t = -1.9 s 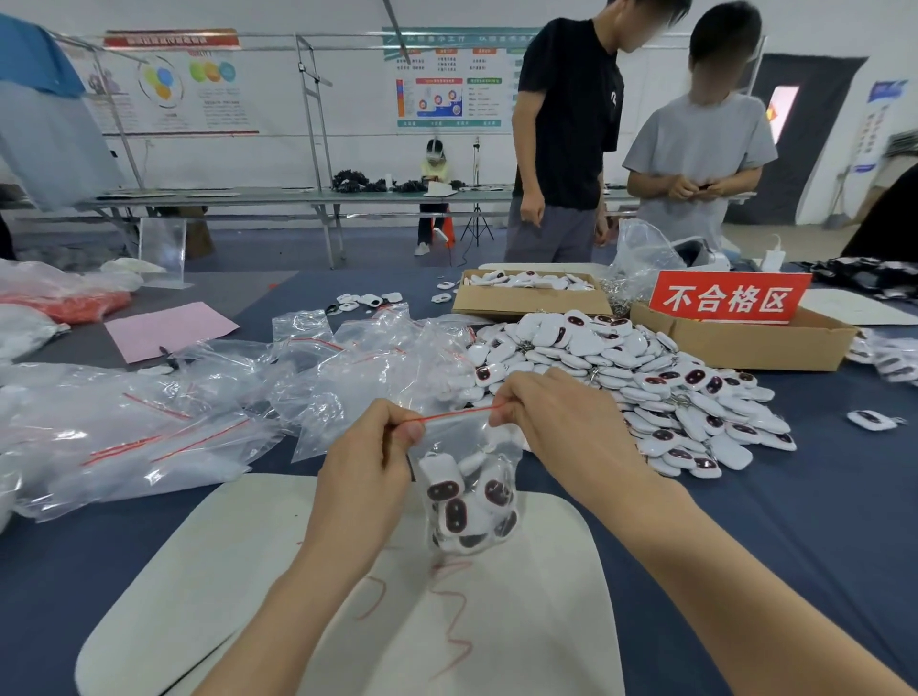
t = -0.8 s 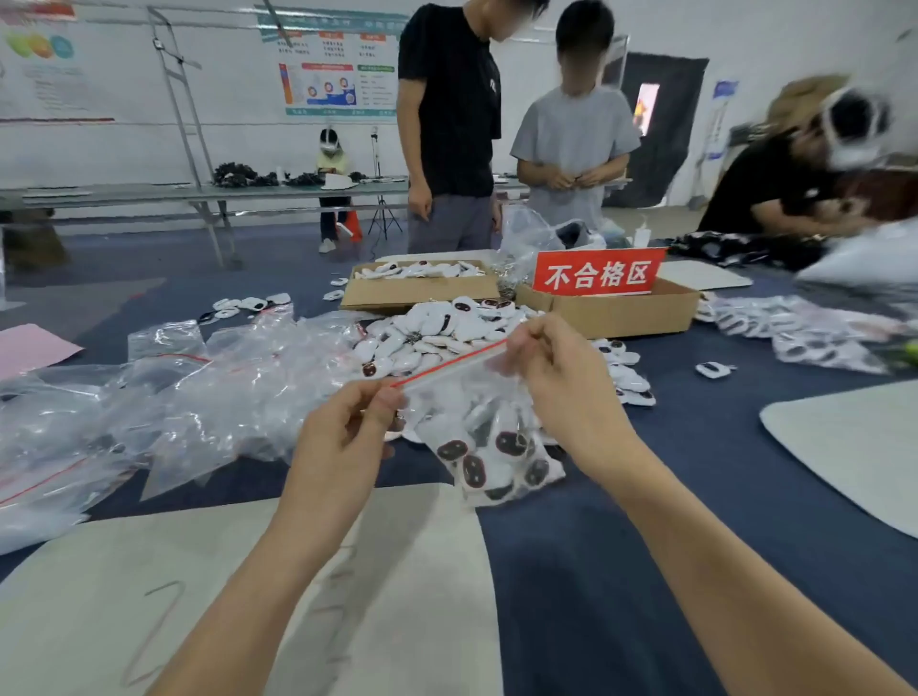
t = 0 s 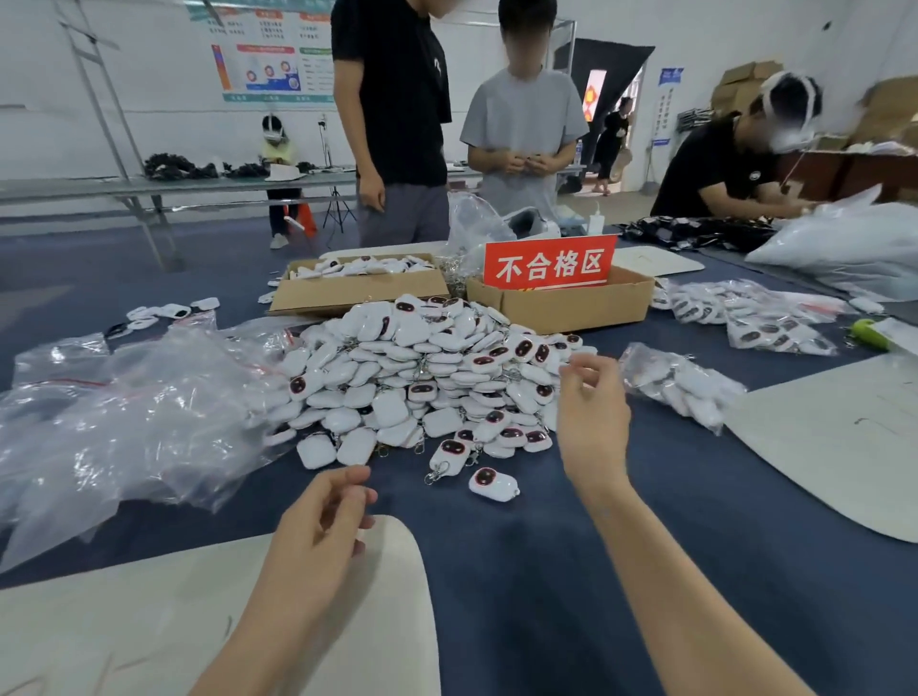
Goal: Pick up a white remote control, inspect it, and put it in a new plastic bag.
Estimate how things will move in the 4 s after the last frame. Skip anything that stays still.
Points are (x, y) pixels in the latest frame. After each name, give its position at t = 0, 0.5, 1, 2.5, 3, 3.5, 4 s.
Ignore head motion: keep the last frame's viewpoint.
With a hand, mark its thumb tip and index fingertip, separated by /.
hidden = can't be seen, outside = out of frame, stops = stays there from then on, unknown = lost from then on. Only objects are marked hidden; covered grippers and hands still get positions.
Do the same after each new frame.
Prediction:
clear zip bag with red seal: hidden hidden (250, 414) (362, 549) (340, 558) stops
left hand: (352, 492)/(370, 476) (186, 428)/(132, 397) (205, 446)/(221, 440) (348, 586)/(359, 562) (317, 435)/(321, 430) (301, 457)/(318, 444) (302, 457)/(316, 449)
right hand: (577, 370)/(573, 360) (377, 446)/(360, 427) (349, 402)/(339, 401) (387, 466)/(377, 434) (364, 452)/(354, 440) (320, 445)/(307, 431) (315, 452)/(300, 438)

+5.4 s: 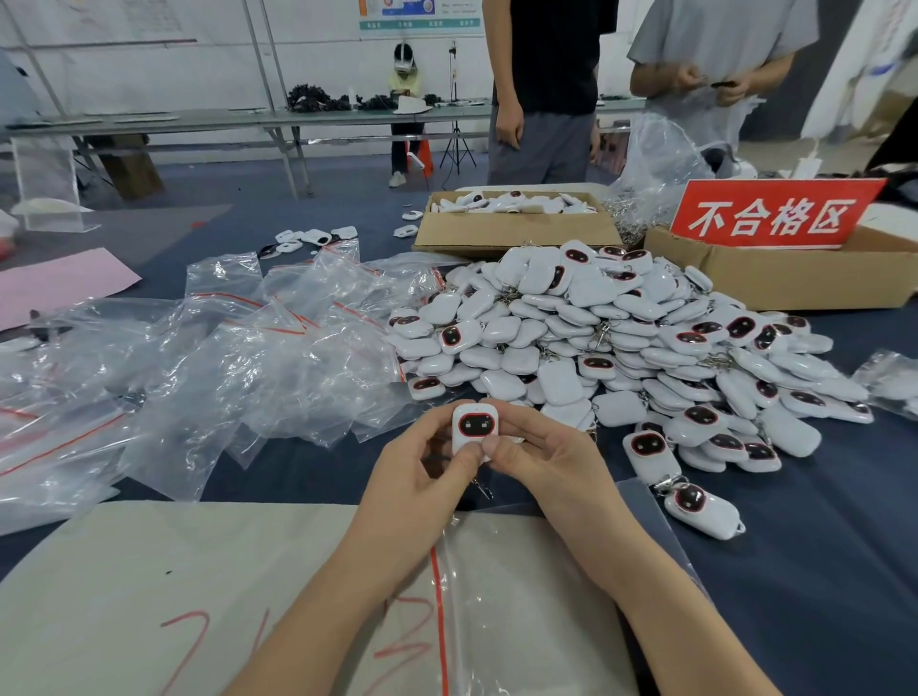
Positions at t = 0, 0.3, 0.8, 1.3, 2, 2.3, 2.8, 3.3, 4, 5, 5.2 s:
clear zip bag with red seal: (542, 591) (542, 591) (542, 591) (542, 591) (542, 591) (542, 591) (542, 591) (542, 591) (545, 582) (563, 538) (566, 542)
white keychain remote control: (475, 433) (476, 433) (483, 424) (484, 430) (481, 431) (473, 428) (467, 440) (480, 445) (392, 406) (473, 486) (504, 501)
left hand: (479, 443)/(490, 408) (480, 443)/(490, 410) (476, 434)/(481, 405) (476, 439)/(485, 424) (470, 436)/(480, 412) (460, 425)/(468, 400) (449, 413)/(477, 416) (477, 426)/(467, 396) (364, 394)/(381, 402) (457, 463)/(473, 446) (485, 471)/(489, 475)
right hand: (485, 438)/(475, 405) (483, 442)/(474, 409) (491, 423)/(487, 409) (499, 427)/(491, 421) (497, 429)/(485, 410) (496, 427)/(478, 408) (463, 455)/(465, 424) (483, 433)/(491, 429) (446, 500)/(442, 477) (539, 421)/(528, 435) (540, 416)/(531, 436)

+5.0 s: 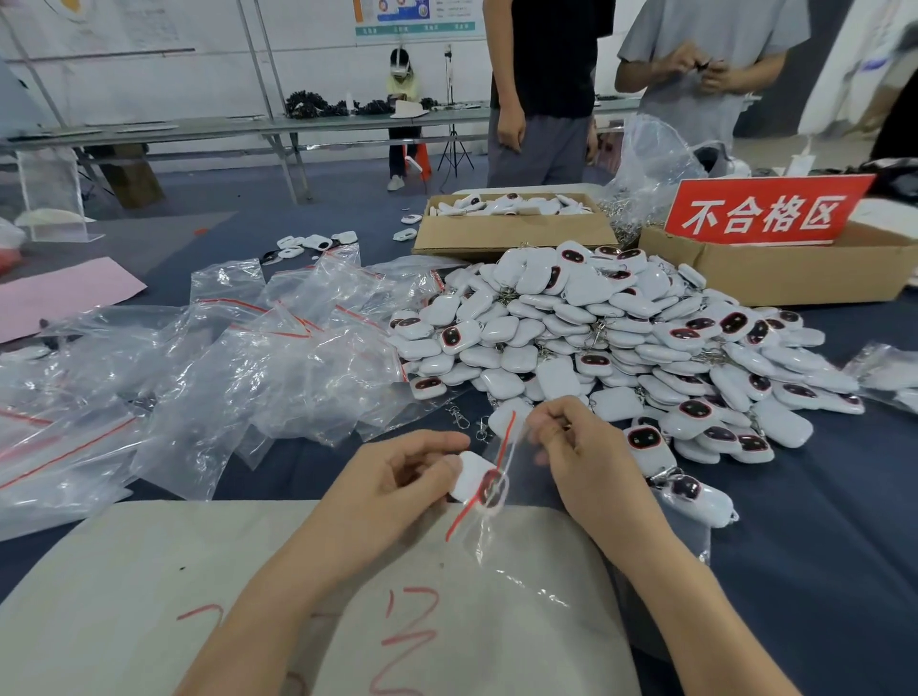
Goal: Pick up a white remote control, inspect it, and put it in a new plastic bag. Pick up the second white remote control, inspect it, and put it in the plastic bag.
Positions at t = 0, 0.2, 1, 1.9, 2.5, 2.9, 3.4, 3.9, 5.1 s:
clear zip bag with red seal: (562, 528) (565, 531) (564, 558) (533, 573) stops
white keychain remote control: (475, 479) (505, 493) (539, 572) (536, 618) stops
white keychain remote control: (650, 449) (650, 449) (650, 449) (602, 419) (466, 419) (461, 432) (464, 433) (469, 436) (467, 417)
left hand: (459, 458)/(475, 441) (487, 466)/(491, 469) (497, 464)/(505, 477) (421, 428)/(447, 424) (463, 424)/(474, 402) (455, 425)/(466, 430) (461, 426)/(474, 424) (466, 427)/(476, 427) (462, 425)/(474, 401)
right hand: (539, 417)/(528, 431) (539, 412)/(531, 432) (512, 417)/(501, 439) (581, 406)/(582, 371) (474, 422)/(470, 401) (475, 422)/(461, 418) (476, 421)/(466, 421) (478, 420)/(475, 430) (482, 420)/(475, 389)

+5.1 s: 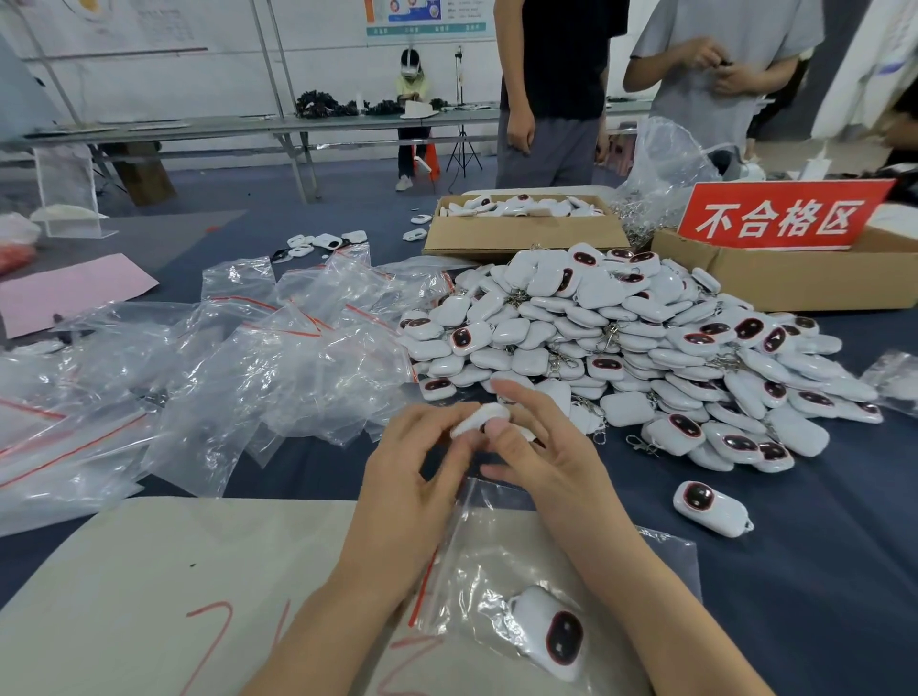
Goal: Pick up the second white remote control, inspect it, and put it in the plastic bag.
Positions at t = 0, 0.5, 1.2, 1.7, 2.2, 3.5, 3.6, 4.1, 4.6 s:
clear zip bag with red seal: (545, 585) (545, 585) (545, 585) (545, 585) (545, 585) (545, 585) (545, 585) (545, 585) (535, 539)
white keychain remote control: (480, 420) (486, 425) (485, 432) (474, 435) (480, 427) (485, 432) (490, 435) (420, 405) (445, 478)
left hand: (473, 428)/(486, 403) (480, 432)/(479, 408) (469, 440)/(474, 420) (464, 411)/(466, 406) (457, 407)/(474, 397) (479, 429)/(481, 401) (479, 436)/(484, 414) (401, 400)/(414, 392) (429, 492)/(441, 441)
right hand: (493, 423)/(487, 391) (501, 426)/(488, 413) (498, 441)/(481, 410) (484, 435)/(480, 411) (483, 437)/(494, 414) (487, 438)/(482, 414) (492, 438)/(485, 413) (479, 452)/(469, 435) (496, 446)/(491, 454)

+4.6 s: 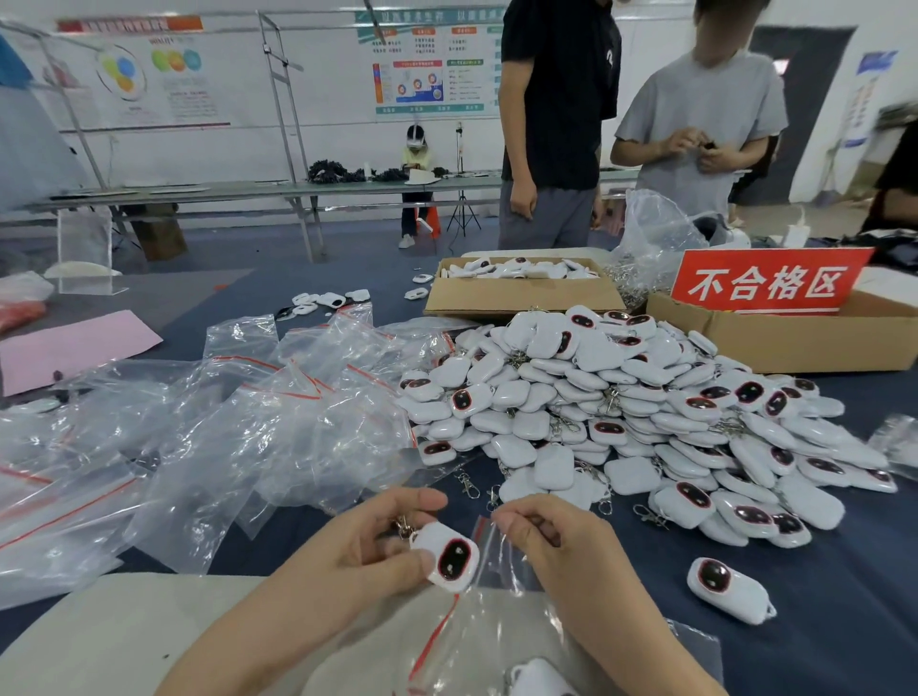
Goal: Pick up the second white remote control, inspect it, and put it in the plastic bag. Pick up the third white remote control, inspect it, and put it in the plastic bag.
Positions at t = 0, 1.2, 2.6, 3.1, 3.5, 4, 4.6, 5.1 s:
clear zip bag with red seal: (542, 631) (557, 610) (510, 673) stops
white keychain remote control: (542, 683) (541, 642) hidden hidden hidden outside stops
white keychain remote control: (445, 555) hidden outside stops
white keychain remote control: (729, 590) (729, 590) (679, 545) (505, 543) (473, 508) (466, 510) (474, 509) (473, 503)
left hand: (427, 571)/(441, 512) (500, 580)/(498, 586) (427, 505)/(396, 569) (519, 564)/(520, 518) (462, 497)/(481, 500) (457, 499)/(475, 505) (463, 499)/(486, 495) (477, 517)/(483, 488)
right hand: (498, 518)/(494, 527) (492, 508)/(486, 509) (650, 524)/(625, 512) (485, 466)/(478, 453) (494, 483)/(470, 478) (481, 498)/(463, 481) (486, 492)/(472, 478) (486, 492)/(474, 476)

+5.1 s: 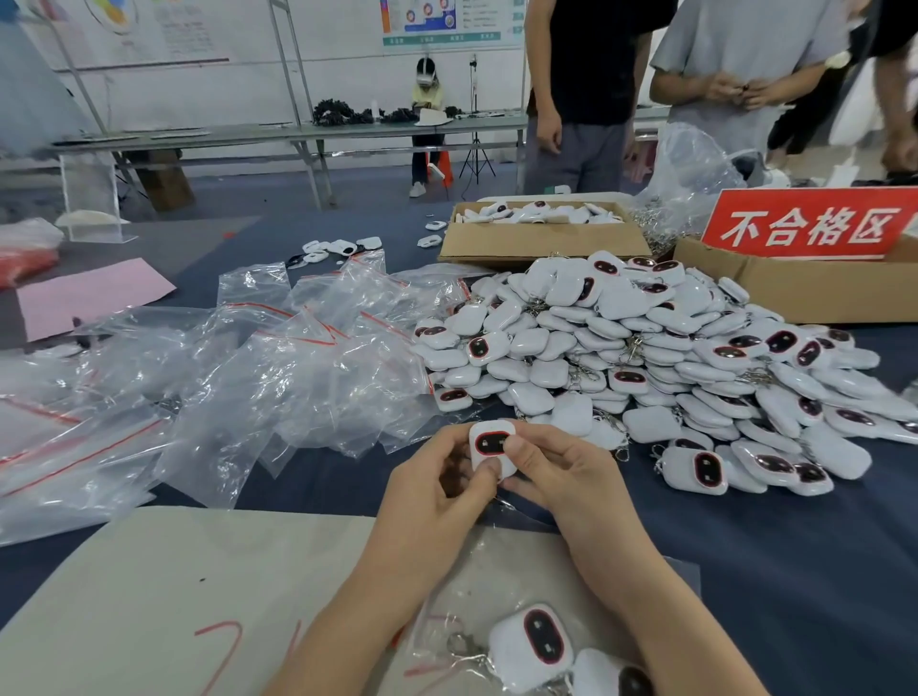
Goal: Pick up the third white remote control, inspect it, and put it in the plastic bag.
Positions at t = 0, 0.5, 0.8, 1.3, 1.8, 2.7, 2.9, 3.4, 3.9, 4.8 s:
left hand: (495, 462)/(502, 434) (492, 451)/(494, 429) (492, 451)/(504, 432) (485, 435)/(486, 411) (485, 457)/(493, 435) (482, 438)/(492, 429) (480, 440)/(489, 428) (486, 453)/(486, 418) (504, 449)/(498, 428) (494, 449)/(500, 423)
right hand: (505, 438)/(492, 422) (511, 439)/(499, 423) (514, 435)/(501, 430) (508, 446)/(498, 436) (510, 446)/(498, 430) (500, 441)/(504, 438) (497, 448)/(498, 440) (497, 456)/(495, 429) (515, 447)/(511, 429) (509, 442)/(492, 439)

